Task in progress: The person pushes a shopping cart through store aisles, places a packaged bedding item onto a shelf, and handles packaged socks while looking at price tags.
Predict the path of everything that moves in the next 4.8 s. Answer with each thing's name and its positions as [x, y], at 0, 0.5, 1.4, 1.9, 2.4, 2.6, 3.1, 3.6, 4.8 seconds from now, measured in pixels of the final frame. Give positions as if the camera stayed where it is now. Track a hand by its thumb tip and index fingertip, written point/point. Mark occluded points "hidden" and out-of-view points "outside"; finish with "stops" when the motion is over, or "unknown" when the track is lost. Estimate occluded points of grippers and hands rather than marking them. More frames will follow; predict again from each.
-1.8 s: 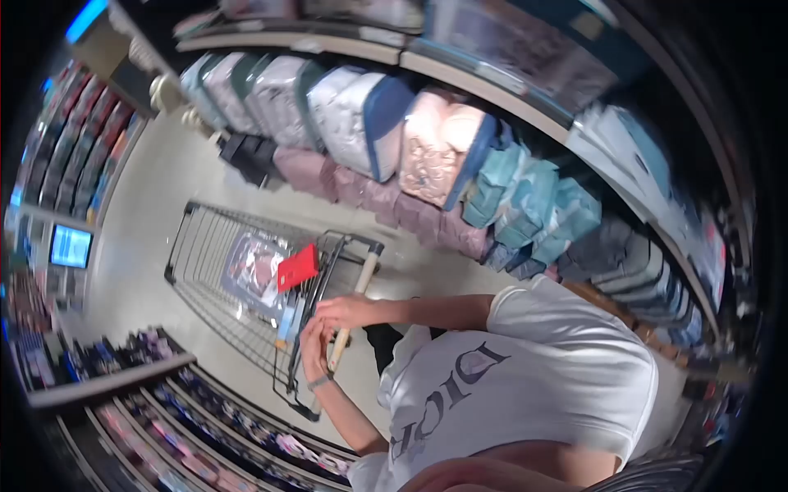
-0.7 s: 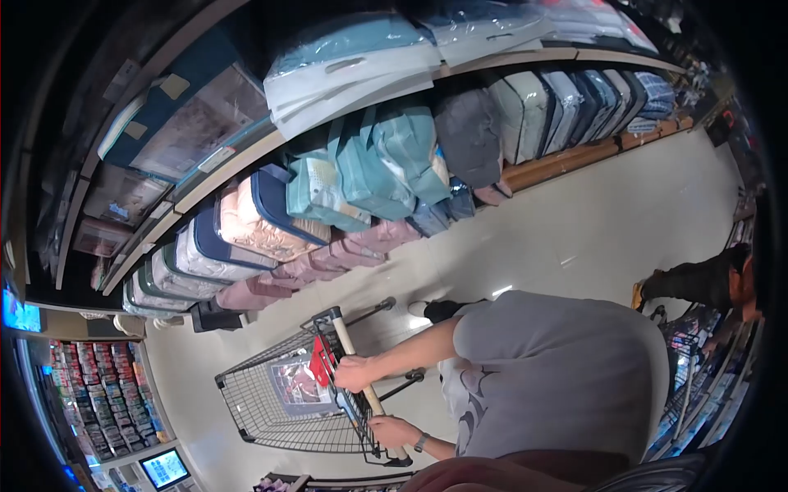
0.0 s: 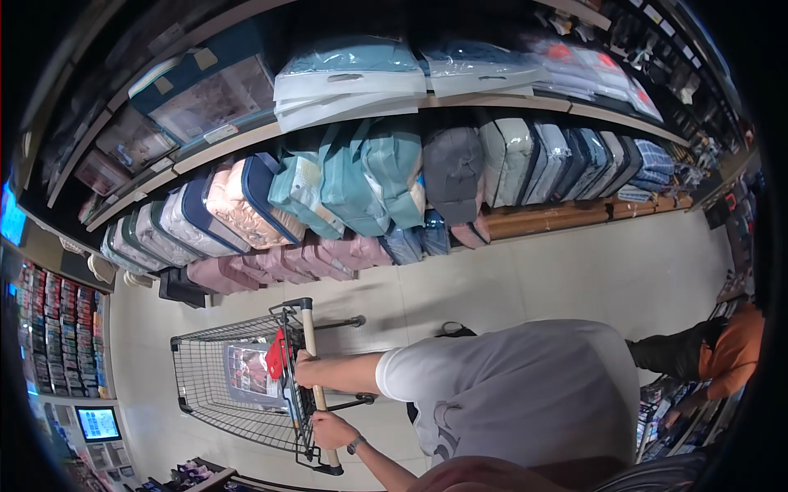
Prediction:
metal shopping cart: [246, 379] [295, 357] [362, 335] stops
gray packaged bedding with pink picture: [251, 371] [251, 371] [251, 371] [251, 371] [322, 325] [323, 326] [259, 308] [348, 347] [374, 279]
left hand: [311, 418]/[323, 426] [378, 399]/[387, 406] [443, 380]/[440, 372] [305, 345]/[307, 347] [350, 349]/[341, 367] [354, 357]/[348, 366] [282, 363]/[278, 365] [374, 427]/[363, 394] [362, 379]/[336, 348]
right hand: [313, 381]/[314, 378] [364, 362]/[364, 358] [430, 323]/[426, 324] [326, 295]/[327, 286] [342, 307]/[346, 297] [343, 307]/[343, 300] [279, 307]/[280, 299] [450, 341]/[458, 331] [381, 186]/[348, 184]

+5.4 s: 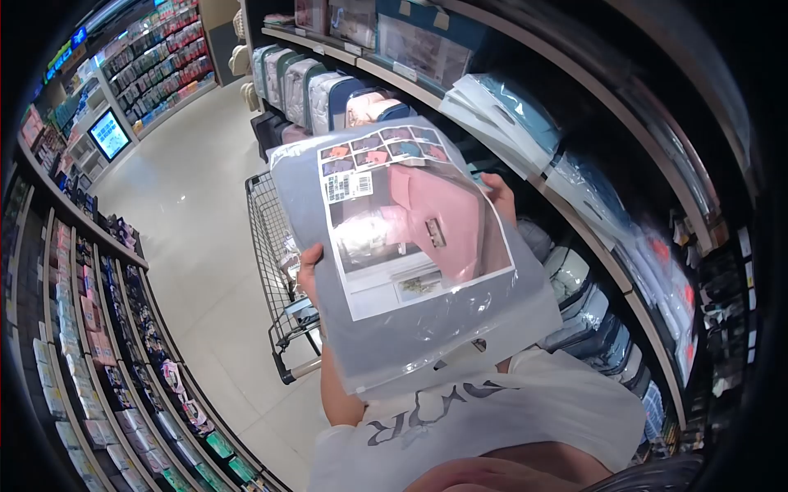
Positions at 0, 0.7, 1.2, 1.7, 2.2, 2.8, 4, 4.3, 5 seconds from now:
gray packaged bedding with pink picture: [406, 246] [432, 216] [379, 256] [361, 216] [408, 251] [525, 216] [505, 225] [513, 211] [446, 199]
left hand: [313, 248]/[342, 224] [461, 276]/[463, 269] [464, 266]/[448, 245] [296, 271]/[304, 231] [365, 224]/[392, 208] [459, 180]/[481, 187] [509, 214]/[496, 206] [541, 232]/[520, 224] [418, 189]/[418, 185]
right hand: [478, 177]/[450, 182] [529, 213]/[492, 212] [496, 196]/[450, 197] [514, 196]/[457, 193] [511, 254]/[476, 250] [583, 240]/[571, 225] [539, 249]/[529, 241] [513, 250]/[502, 258] [499, 229]/[492, 235]

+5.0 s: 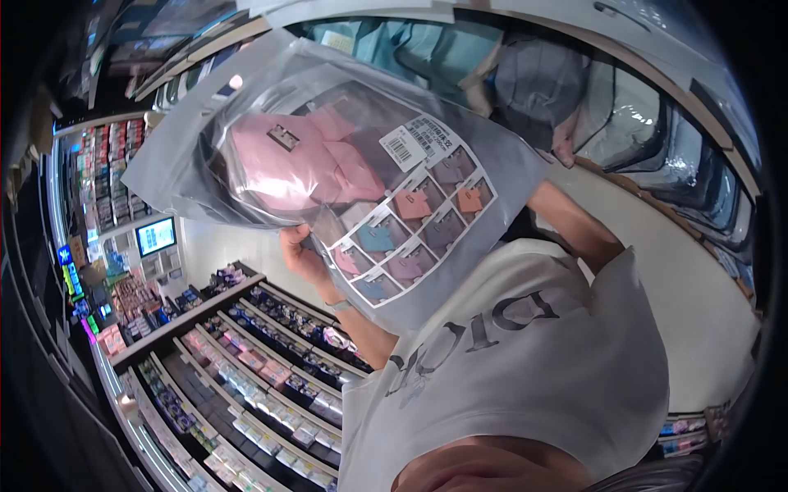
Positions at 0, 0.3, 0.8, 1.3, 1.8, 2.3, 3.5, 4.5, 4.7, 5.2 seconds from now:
gray packaged bedding with pink picture: [345, 178] [351, 201] [353, 200] [384, 120] outside outside outside outside outside outside
left hand: [295, 226]/[293, 220] [280, 254]/[283, 256] [331, 284]/[331, 278] [282, 206]/[294, 190] unknown
right hand: [448, 161]/[452, 159] [453, 136]/[453, 139] [462, 113]/[451, 113] [611, 100]/[518, 54] unknown

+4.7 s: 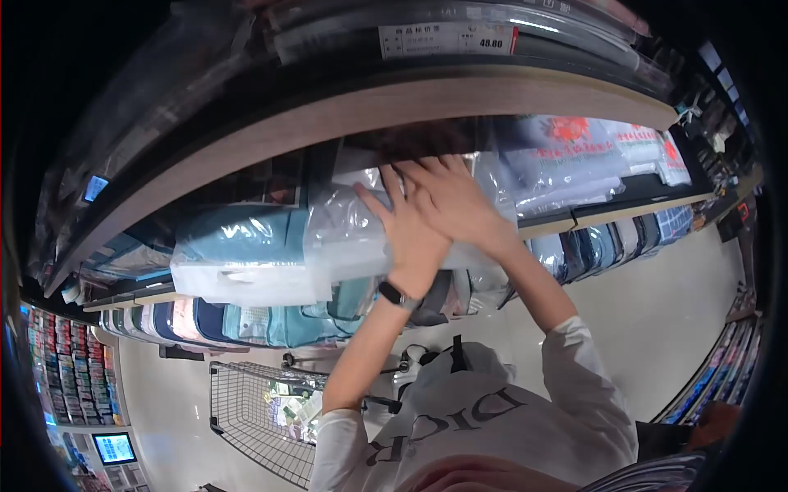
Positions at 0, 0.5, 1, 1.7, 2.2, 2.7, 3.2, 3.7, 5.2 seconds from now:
metal shopping cart: [273, 412] [273, 412] [298, 442] [309, 444] [336, 431] [367, 431] [421, 437] [454, 418] [579, 374]
gray packaged bedding with pink picture: [406, 215] [420, 201] stops
left hand: [450, 206]/[428, 166] [352, 407]/[354, 390] [388, 485]/[376, 484] [405, 474]/[413, 471] [423, 462]/[425, 453] [458, 450]/[458, 445] [515, 438]/[513, 432] [543, 421]/[537, 419] [639, 364]/[633, 370]
right hand: [417, 191]/[402, 167] [406, 379]/[390, 382] [394, 460]/[388, 448] [407, 463]/[404, 459] [426, 461]/[428, 456] [472, 451]/[468, 445] [518, 440]/[513, 438] [552, 425]/[549, 420] [641, 365]/[634, 365]

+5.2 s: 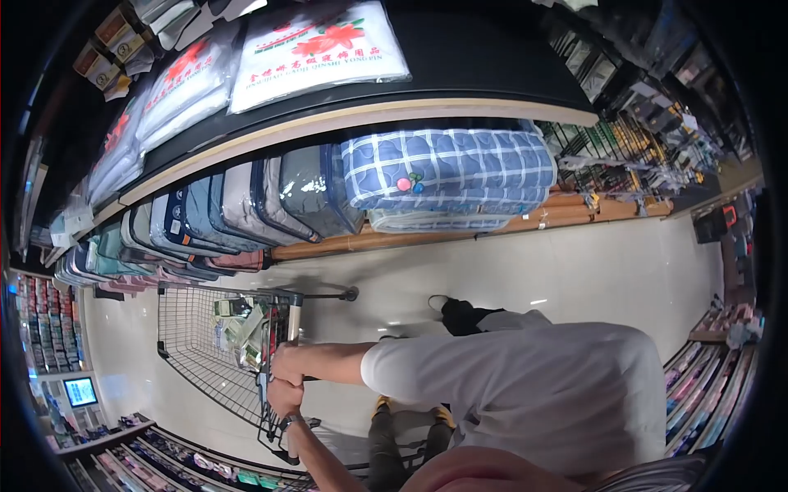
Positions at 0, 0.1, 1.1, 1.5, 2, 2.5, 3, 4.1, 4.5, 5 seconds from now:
metal shopping cart: [228, 344] [247, 341] [462, 308] [557, 272] [620, 260] [652, 275] [660, 257] [638, 262] [642, 261] [624, 264]
left hand: [300, 376]/[290, 378] [315, 375]/[307, 379] [477, 331]/[461, 340] [551, 302]/[544, 308] [609, 275]/[602, 283] [648, 264]/[645, 268] [689, 259]/[687, 251] [604, 306]/[600, 305] [589, 298]/[591, 286] [579, 304]/[576, 300]
right hand: [300, 379]/[295, 374] [315, 374]/[310, 369] [482, 331]/[475, 327] [553, 297]/[547, 296] [612, 270]/[609, 268] [646, 263]/[642, 263] [665, 248]/[664, 245] [677, 259]/[681, 254] [641, 326]/[647, 321] [611, 321]/[617, 317]

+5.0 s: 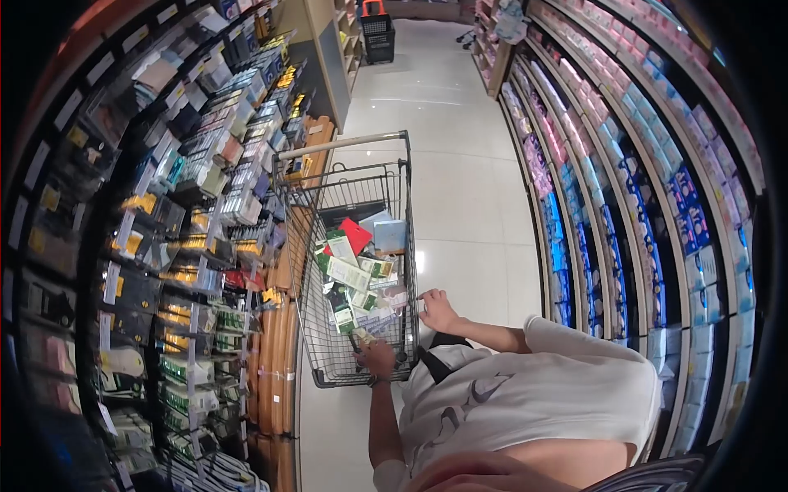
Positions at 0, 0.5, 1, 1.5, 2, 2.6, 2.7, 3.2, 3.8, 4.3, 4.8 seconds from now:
metal shopping cart: [355, 271] [362, 258] [367, 243] [367, 242] [366, 258] stops
black socks in green and white pack: [343, 315] [343, 315] [343, 315] [343, 315] [339, 245] [350, 257] [351, 257] [354, 271] [334, 286] [268, 372] [257, 390]
gray socks in green and white pack: [362, 300] [362, 300] [362, 300] [362, 300] [362, 300] [362, 300] [362, 300] [353, 242] [356, 272] [303, 377] [272, 416]
left hand: [388, 346]/[383, 344] [375, 342]/[373, 340] [367, 326]/[364, 320] [358, 316]/[354, 315] [356, 315]/[353, 317] [355, 291]/[358, 289] [353, 289]/[358, 287] [353, 301]/[353, 298] [336, 320]/[333, 316] [280, 369]/[275, 359] [277, 398]/[269, 385]
right hand: [422, 314]/[422, 297] [407, 341]/[405, 334] [401, 314]/[404, 312] [376, 318]/[379, 313] [345, 259]/[355, 252] [365, 287]/[366, 289] [364, 288]/[367, 292] [364, 251]/[382, 246] [384, 285]/[394, 285] [339, 361]/[344, 361] [283, 411]/[270, 398]

